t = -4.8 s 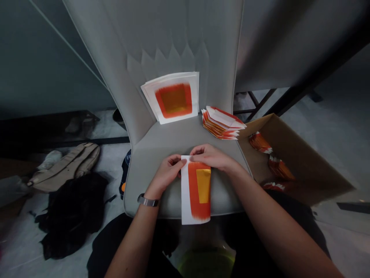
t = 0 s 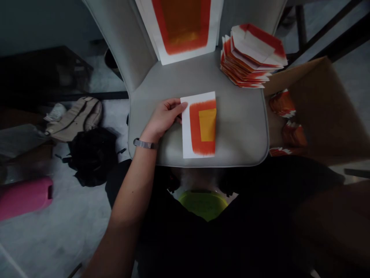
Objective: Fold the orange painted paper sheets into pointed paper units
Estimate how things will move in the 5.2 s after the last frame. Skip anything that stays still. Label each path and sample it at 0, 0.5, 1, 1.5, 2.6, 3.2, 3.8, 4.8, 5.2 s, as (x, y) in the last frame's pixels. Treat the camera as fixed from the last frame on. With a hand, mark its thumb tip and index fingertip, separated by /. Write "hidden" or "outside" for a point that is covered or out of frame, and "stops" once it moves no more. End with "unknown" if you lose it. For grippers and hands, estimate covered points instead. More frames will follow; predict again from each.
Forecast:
orange and gold painted paper sheet: (199, 126) (201, 128) (200, 127) (197, 125) (195, 119) (199, 110) (202, 100) (192, 90) (206, 103)
left hand: (191, 104)/(191, 108) (192, 104)/(192, 108) (191, 99)/(192, 104) (182, 95)/(185, 98) (185, 103)/(185, 104) (187, 103)/(188, 104) (190, 101)/(191, 104) (180, 94)/(181, 98) (192, 102)/(194, 105)

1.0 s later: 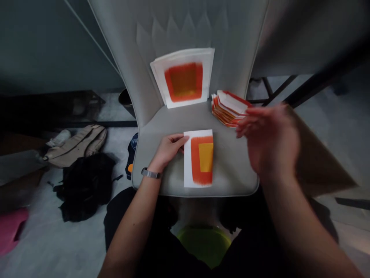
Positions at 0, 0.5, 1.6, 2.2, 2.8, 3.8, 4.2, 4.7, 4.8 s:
orange and gold painted paper sheet: (198, 158) (196, 157) (194, 151) (198, 145) (199, 137) (192, 130) (203, 140) (201, 144) (201, 144)
left hand: (191, 137)/(192, 139) (185, 134)/(186, 135) (186, 140)/(186, 139) (188, 140)/(188, 140) (190, 138)/(191, 139) (183, 133)/(183, 134) (192, 140)/(193, 141) (197, 143)/(196, 144) (198, 143)/(196, 143)
right hand: (242, 118)/(231, 121) (202, 141)/(203, 144) (202, 144)/(204, 147) (205, 144)/(208, 148) (207, 144)/(206, 147) (204, 153)/(204, 153) (216, 137)/(211, 136) (202, 147)/(200, 140) (202, 147)/(199, 141)

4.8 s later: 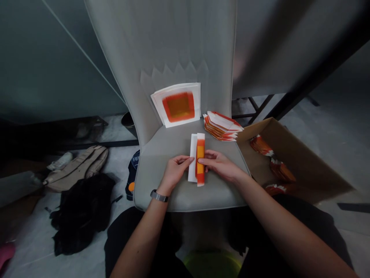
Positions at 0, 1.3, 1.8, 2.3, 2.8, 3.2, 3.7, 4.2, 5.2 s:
orange and gold painted paper sheet: (197, 159) (200, 166) (200, 168) (199, 167) (200, 168) (200, 169) (199, 167) (197, 163) (195, 161)
left hand: (194, 158)/(193, 158) (197, 161)/(197, 158) (198, 163)/(197, 159) (198, 160)/(199, 160) (198, 160)/(199, 161) (199, 161)/(199, 162) (198, 159)/(199, 160) (195, 157)/(194, 157) (193, 156)/(193, 155)
right hand: (198, 161)/(195, 156) (197, 160)/(195, 157) (200, 156)/(199, 157) (201, 154)/(199, 155) (205, 148)/(203, 151) (206, 146)/(205, 147) (199, 155)/(199, 156) (204, 157)/(204, 158) (202, 152)/(201, 161)

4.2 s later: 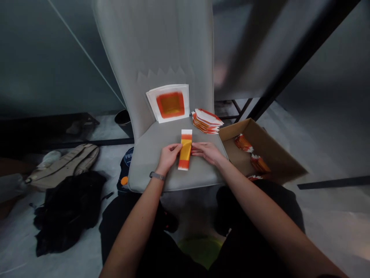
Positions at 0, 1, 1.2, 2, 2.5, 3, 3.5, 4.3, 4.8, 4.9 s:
orange and gold painted paper sheet: (185, 150) (183, 149) (183, 148) (167, 158) (171, 162) (167, 161) (167, 158) (165, 151) (178, 145) (180, 146)
left hand: (183, 145)/(183, 146) (182, 144)/(182, 145) (181, 143)/(181, 145) (163, 153)/(164, 154) (168, 161)/(169, 161) (165, 162)/(166, 162) (166, 161)/(167, 161) (164, 152)/(166, 151) (178, 153)/(179, 144) (182, 155)/(181, 142)
right hand: (191, 144)/(191, 146) (189, 140)/(188, 148) (185, 144)/(186, 147) (171, 157)/(171, 154) (172, 160)/(175, 160) (167, 165)/(172, 165) (169, 166)/(172, 168) (173, 166)/(175, 169) (181, 148)/(184, 149) (181, 149)/(184, 149)

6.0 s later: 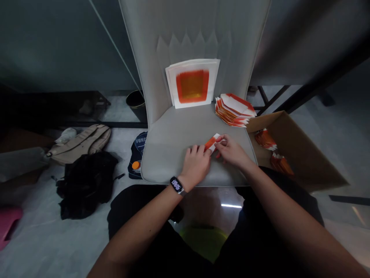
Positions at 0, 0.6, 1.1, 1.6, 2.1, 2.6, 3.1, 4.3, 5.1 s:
right hand: (214, 145)/(216, 142) (214, 146)/(213, 142) (215, 144)/(213, 139) (216, 145)/(213, 140) (212, 142)/(206, 139) (187, 182)/(178, 189) (188, 179)/(180, 184) (189, 181)/(178, 186) (189, 181)/(180, 187)

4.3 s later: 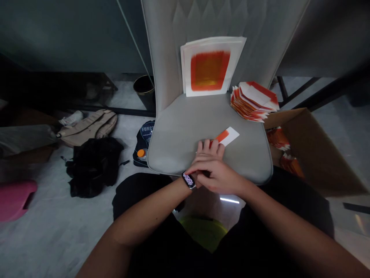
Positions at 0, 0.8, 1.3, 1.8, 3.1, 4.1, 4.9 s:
right hand: (198, 174)/(186, 178) (198, 174)/(188, 179) (197, 173)/(184, 177) (213, 154)/(203, 152) (235, 132)/(233, 126) (234, 134)/(233, 125) (231, 132)/(235, 128)

